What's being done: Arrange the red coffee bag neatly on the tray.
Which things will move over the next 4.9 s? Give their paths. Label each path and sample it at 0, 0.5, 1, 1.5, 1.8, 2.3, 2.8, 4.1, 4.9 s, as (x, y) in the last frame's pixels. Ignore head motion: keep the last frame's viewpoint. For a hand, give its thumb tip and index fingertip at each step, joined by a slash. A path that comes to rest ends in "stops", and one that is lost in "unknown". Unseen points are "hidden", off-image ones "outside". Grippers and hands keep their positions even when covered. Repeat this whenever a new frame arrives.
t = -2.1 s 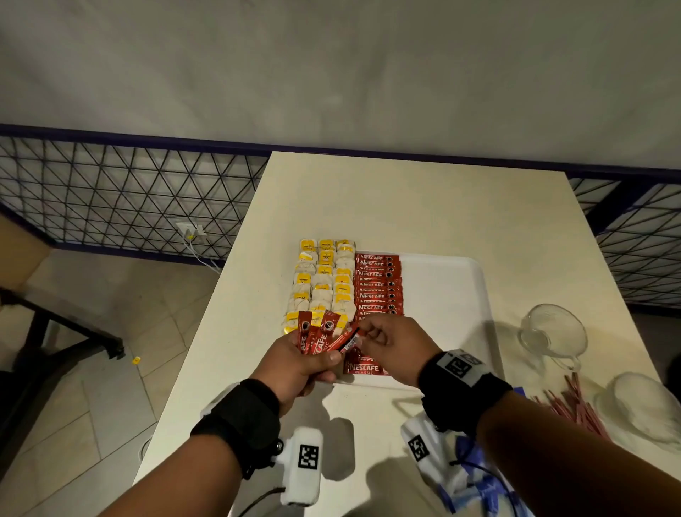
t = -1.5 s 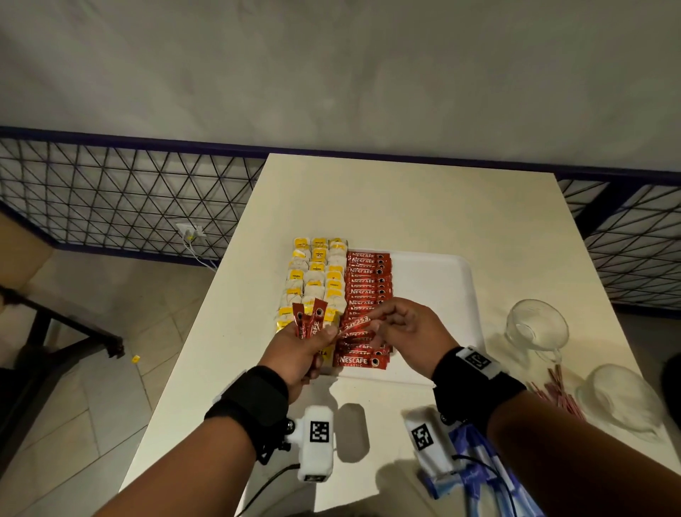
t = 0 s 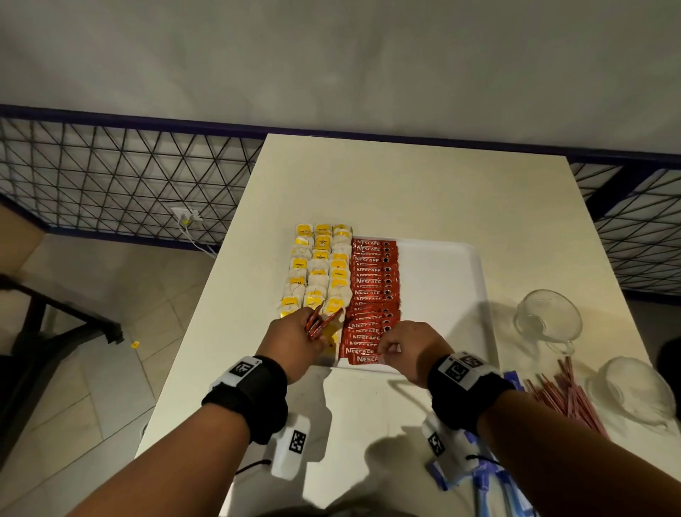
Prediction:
bunch of red coffee sachets: (316, 324) (302, 333) (306, 334) (307, 335) (313, 335) (333, 321) (312, 329) (315, 330) (358, 315)
red Nescafe sachet: hidden hidden hidden hidden (334, 336) (362, 348) (360, 347) (365, 345) hidden
left hand: (327, 333)/(323, 324) (314, 342)/(309, 335) (317, 344)/(312, 336) (324, 349)/(316, 337) (324, 346)/(324, 346) (350, 346)/(344, 332) (327, 342)/(321, 333) (329, 339)/(324, 332) (357, 323)/(357, 310)
right hand: (379, 356)/(378, 358) (365, 350)/(364, 341) (366, 345)/(367, 332) (365, 346)/(367, 333) (357, 343)/(364, 326) (370, 345)/(368, 342) (373, 357)/(372, 353) (366, 323)/(367, 299) (374, 359)/(380, 338)

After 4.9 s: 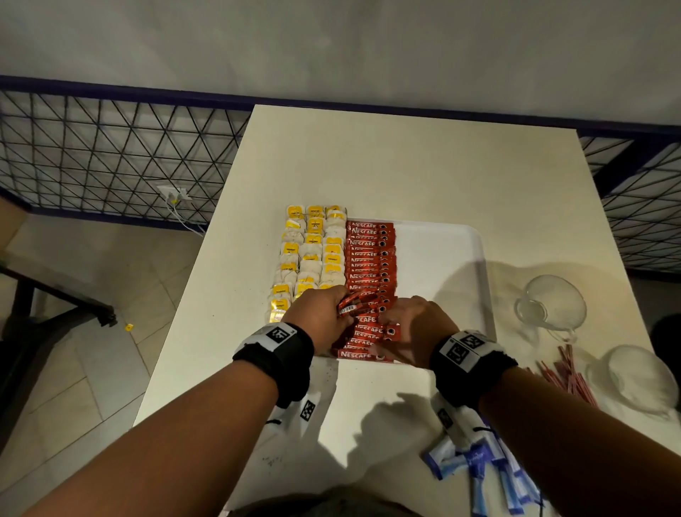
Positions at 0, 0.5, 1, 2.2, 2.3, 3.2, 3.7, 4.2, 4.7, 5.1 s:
bunch of red coffee sachets: (352, 304) (342, 306) (319, 325) (339, 311) (341, 308) (327, 295) (314, 294) (339, 327) (364, 344) (383, 350)
red Nescafe sachet: hidden hidden hidden (362, 330) (363, 325) (368, 342) (360, 344) (361, 345) hidden hidden
left hand: (351, 313)/(352, 298) (345, 314)/(341, 303) (331, 321)/(338, 323) (354, 322)/(360, 325) (350, 313)/(359, 322) (331, 299)/(334, 315) (317, 297)/(323, 311) (322, 337)/(320, 335) (350, 348)/(357, 344) (369, 348)/(376, 342)
right hand: (369, 349)/(376, 326) (367, 343)/(374, 320) (367, 332)/(373, 309) (368, 333)/(366, 332) (372, 330)/(371, 330) (387, 345)/(386, 349) (372, 339)/(372, 343) (372, 341)/(379, 347) (379, 334)/(383, 342) (398, 331)/(411, 335)

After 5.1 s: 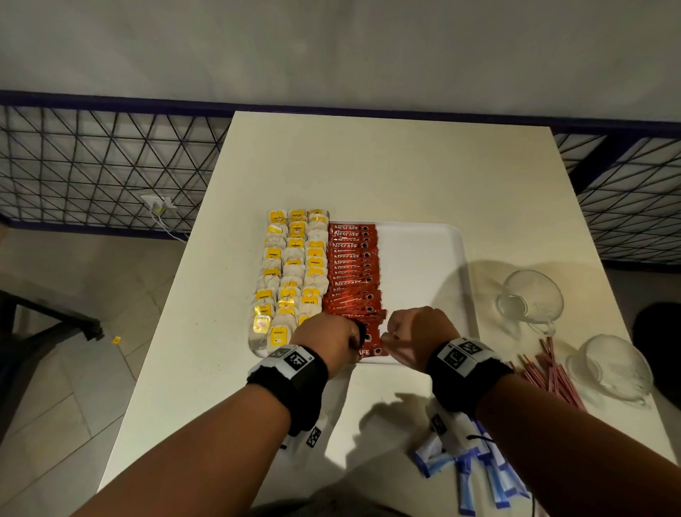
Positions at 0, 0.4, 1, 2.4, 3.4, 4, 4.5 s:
left hand: (354, 350)/(360, 344) (340, 340)/(345, 329) (358, 348)/(356, 337) (351, 315)/(364, 283) (349, 321)/(353, 308) (348, 295)/(356, 273) (317, 276)/(328, 254)
right hand: (381, 331)/(395, 335) (366, 346)/(378, 342) (408, 329)/(418, 330) (378, 314)/(375, 302) (377, 315)/(376, 316) (374, 301)/(372, 283) (385, 290)/(385, 277)

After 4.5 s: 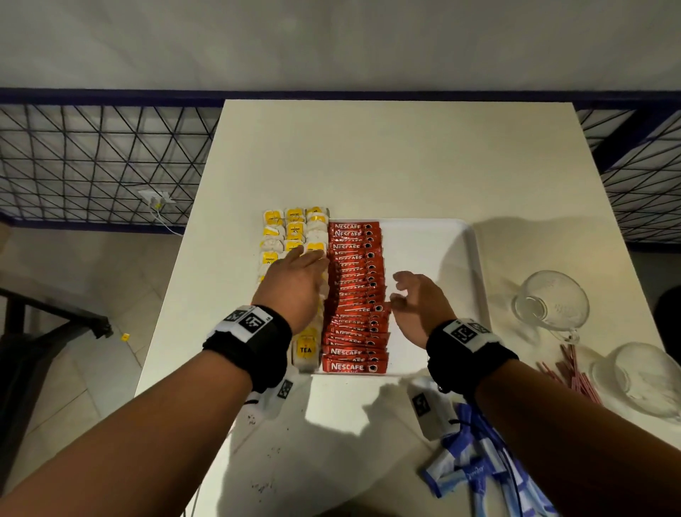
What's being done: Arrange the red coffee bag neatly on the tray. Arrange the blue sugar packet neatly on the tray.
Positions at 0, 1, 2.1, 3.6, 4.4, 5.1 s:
bunch of blue sugar packets: hidden hidden (489, 449) (468, 407) (454, 432) (434, 423)
left hand: (317, 283)/(328, 258) (311, 310)/(314, 311) (489, 488)/(472, 450) (486, 407)/(438, 395) (514, 511)/(447, 435) (448, 445)/(397, 417)
right hand: (391, 296)/(391, 281) (390, 300)/(391, 288) (524, 404)/(533, 412) outside/(557, 478) outside/(547, 478) (516, 495)/(520, 464)

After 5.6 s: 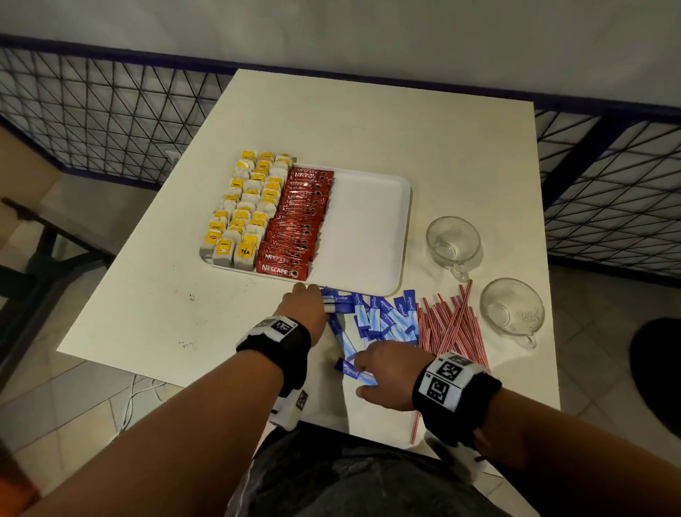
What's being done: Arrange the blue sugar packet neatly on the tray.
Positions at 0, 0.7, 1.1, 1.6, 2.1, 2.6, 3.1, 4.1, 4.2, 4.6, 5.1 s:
bunch of blue sugar packets: (335, 303) (322, 292) (310, 291) (285, 234) (280, 221) (262, 229) (255, 225) (259, 154) (280, 154) (276, 164) (238, 174)
blue sugar packet: hidden hidden hidden hidden hidden hidden hidden (279, 190) (285, 187) (315, 178) (356, 174)
left hand: (328, 314)/(314, 296) (300, 300)/(297, 298) (298, 298)/(300, 295) (303, 224)/(302, 234) (295, 205)/(297, 220) (282, 230)/(277, 235) (276, 219)/(280, 217) (276, 164)/(268, 147) (295, 164)/(288, 146) (296, 178)/(287, 160) (253, 183)/(250, 174)
right hand: (356, 388)/(355, 363) (351, 312)/(360, 295) (315, 294)/(317, 275) (329, 243)/(333, 267) (308, 261)/(318, 277) (330, 253)/(333, 266) (279, 228)/(260, 212) (289, 198)/(287, 197) (285, 204)/(291, 202) (316, 185)/(320, 182) (371, 181)/(369, 179)

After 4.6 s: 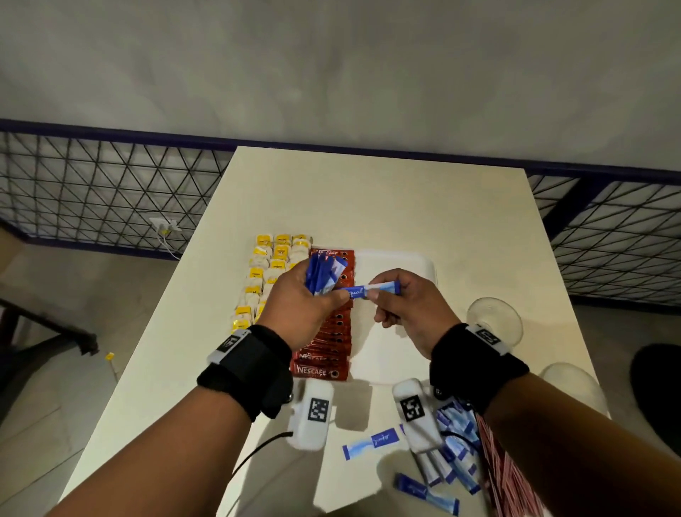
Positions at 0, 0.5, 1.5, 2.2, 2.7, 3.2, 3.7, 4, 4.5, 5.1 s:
bunch of blue sugar packets: (325, 275) (274, 279) (251, 278) (297, 260) (280, 258) (295, 252) (283, 272) (265, 287) stops
blue sugar packet: (371, 290) (380, 255) (367, 250) (373, 249) stops
blue sugar packet: hidden hidden hidden hidden (326, 256) (338, 247) (375, 257) stops
left hand: (348, 289)/(339, 272) (291, 287)/(287, 278) (269, 272)/(268, 282) (318, 259)/(314, 260) (305, 263)/(301, 256) (310, 260)/(312, 255) (297, 277)/(307, 267) (279, 293)/(285, 285) stops
right hand: (367, 293)/(373, 290) (396, 261)/(394, 259) (378, 240)/(385, 252) (327, 250)/(329, 254) (349, 248)/(347, 252) (365, 233)/(358, 251) (393, 260)/(392, 259) (395, 269)/(392, 266) (392, 258)/(393, 267) (392, 257)/(393, 269)

